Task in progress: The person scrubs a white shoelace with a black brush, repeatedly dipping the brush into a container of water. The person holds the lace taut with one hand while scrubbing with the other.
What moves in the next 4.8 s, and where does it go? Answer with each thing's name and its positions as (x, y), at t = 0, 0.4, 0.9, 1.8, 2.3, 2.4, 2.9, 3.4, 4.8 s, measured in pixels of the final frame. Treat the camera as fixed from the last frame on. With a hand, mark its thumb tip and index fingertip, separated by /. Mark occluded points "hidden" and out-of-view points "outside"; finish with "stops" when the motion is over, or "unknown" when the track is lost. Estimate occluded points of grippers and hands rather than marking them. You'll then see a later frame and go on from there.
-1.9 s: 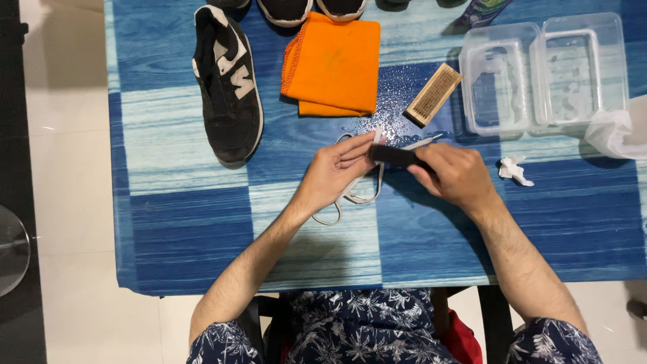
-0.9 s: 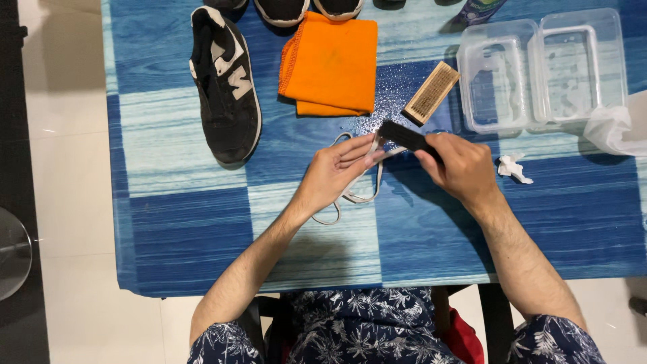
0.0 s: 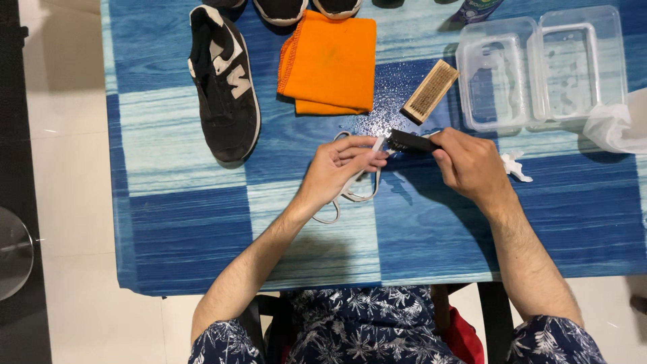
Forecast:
black brush: (419, 144) (438, 134) (449, 130) (607, 96) (596, 97) (607, 90) (597, 89) (600, 88) (616, 92)
white shoelace: (359, 177) (363, 177) (373, 173) (395, 165) (394, 167) (395, 167) (390, 169) stops
left hand: (374, 155)/(379, 139) (383, 156)/(388, 136) (404, 144)/(409, 122) (430, 136)/(433, 124) (428, 138)/(431, 127) (428, 139)/(430, 127) (427, 137)/(430, 127) stops
right hand: (435, 149)/(431, 143) (457, 142)/(450, 134) (471, 138)/(461, 132) (607, 104)/(627, 102) (599, 104)/(619, 102) (610, 98)/(627, 94) (601, 96)/(619, 94) (603, 94)/(622, 93) (619, 103)/(630, 101)

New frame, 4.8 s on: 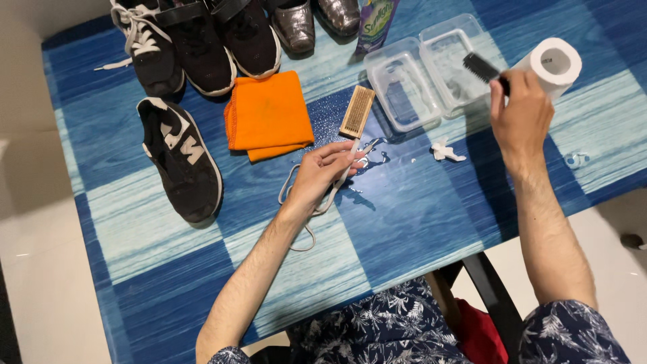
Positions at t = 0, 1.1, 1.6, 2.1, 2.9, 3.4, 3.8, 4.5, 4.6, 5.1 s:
black brush: (489, 74) (417, 106) (341, 150) (341, 160) (339, 157) (342, 146) (344, 143) (348, 140) (347, 151) (348, 139)
white shoelace: (335, 186) (322, 190) (306, 196) stops
left hand: (354, 153)/(358, 146) (333, 152)/(334, 137) (306, 171)/(298, 147) (316, 177)/(306, 148) (315, 176)/(304, 146) (315, 177)/(303, 147) (315, 176)/(303, 146) (317, 177)/(304, 145) (315, 177)/(303, 145) (320, 182)/(308, 147)
right hand: (495, 81)/(502, 77) (436, 111)/(418, 124) (350, 154)/(347, 145) (349, 163)/(347, 152) (347, 161)/(350, 150) (348, 153)/(352, 140) (353, 153)/(356, 139) (355, 149)/(358, 136) (357, 157)/(357, 145) (355, 148)/(359, 134)

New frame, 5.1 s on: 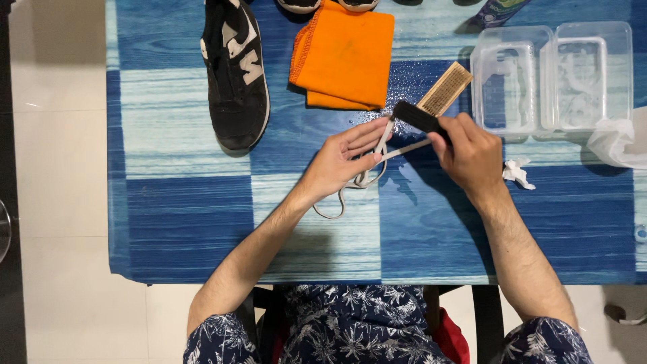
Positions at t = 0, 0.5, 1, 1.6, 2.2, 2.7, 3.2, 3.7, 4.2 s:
black brush: (426, 122) (447, 123) (433, 136) (419, 136) (419, 135) (421, 146) (426, 135) (415, 140) (413, 149)
left hand: (383, 160)/(385, 117) (381, 159)/(380, 114) (375, 153)/(380, 141) (378, 150)/(380, 120) (382, 157)/(383, 120) (382, 158)/(383, 119) (386, 161)/(386, 120) (382, 158)/(381, 116) (381, 158)/(380, 118)
right hand: (430, 136)/(440, 121) (456, 135)/(454, 126) (447, 146)/(440, 146) (425, 150)/(431, 137) (426, 149)/(433, 135) (428, 155)/(432, 140) (435, 149)/(440, 135) (421, 151)/(429, 138) (422, 160)/(429, 147)

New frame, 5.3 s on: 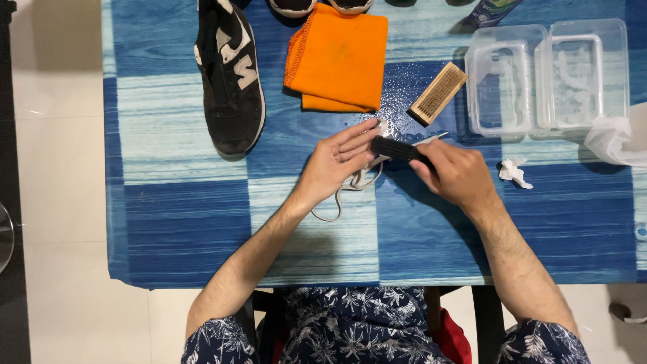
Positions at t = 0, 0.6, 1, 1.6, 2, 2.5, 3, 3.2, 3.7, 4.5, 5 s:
black brush: (405, 152) (412, 147) (407, 149) (405, 152) (411, 137) (411, 146) (415, 141) (419, 131) (425, 127) (408, 149) (419, 136)
left hand: (376, 159)/(374, 120) (377, 157)/(376, 118) (377, 157)/(374, 118) (377, 157)/(374, 118) (377, 156)/(374, 119) (378, 157)/(375, 117) (377, 154)/(374, 118) (377, 153)/(375, 118) (368, 146)/(369, 128) (376, 160)/(380, 134) (378, 160)/(382, 136)
right hand: (413, 160)/(418, 149) (419, 157)/(424, 144) (414, 156)/(420, 146) (411, 159)/(417, 148) (417, 150)/(426, 138) (415, 158)/(422, 144) (423, 152)/(428, 140) (424, 146)/(432, 134) (435, 140)/(438, 135) (415, 158)/(422, 146) (425, 149)/(433, 137)

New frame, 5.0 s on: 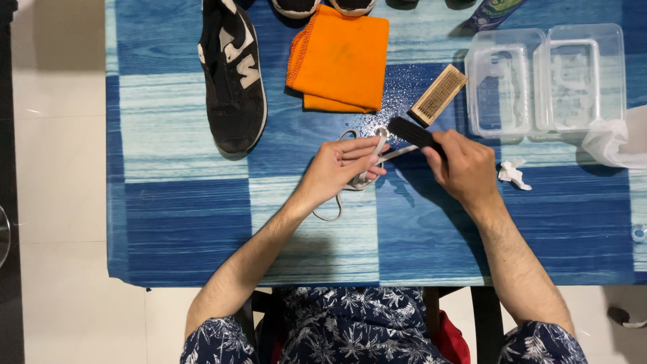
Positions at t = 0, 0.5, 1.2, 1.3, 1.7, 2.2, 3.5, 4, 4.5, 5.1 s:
black brush: (419, 136) (412, 145) (419, 139) (419, 144) (410, 153) (415, 139) (412, 147) (417, 137) (407, 151) (418, 139)
right hand: (425, 150)/(432, 137) (418, 156)/(424, 143) (422, 150)/(431, 138) (427, 156)/(432, 143) (417, 161)/(422, 150) (420, 152)/(428, 139) (419, 158)/(423, 144) (423, 151)/(430, 136) (414, 160)/(420, 146) (426, 153)/(431, 139)

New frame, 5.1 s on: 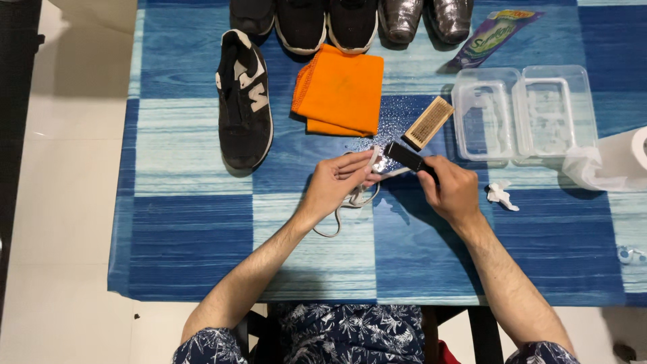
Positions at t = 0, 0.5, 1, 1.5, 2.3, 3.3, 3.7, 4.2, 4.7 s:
black brush: (411, 160) (402, 162) (403, 168) (404, 162) (400, 171) (401, 168) (410, 152) (420, 151) (418, 155)
left hand: (370, 170)/(374, 150) (373, 173)/(375, 151) (372, 175)/(376, 149) (374, 176)/(375, 146) (372, 179)/(374, 144) (374, 180)/(376, 148) (374, 180)/(375, 147) (373, 177)/(374, 150) (370, 179)/(375, 171)
right hand: (419, 172)/(423, 160) (408, 172)/(414, 161) (407, 178)/(413, 166) (410, 172)/(417, 160) (408, 179)/(412, 167) (408, 178)/(414, 165) (414, 165)/(421, 155) (429, 162)/(431, 158) (427, 164)/(430, 161)

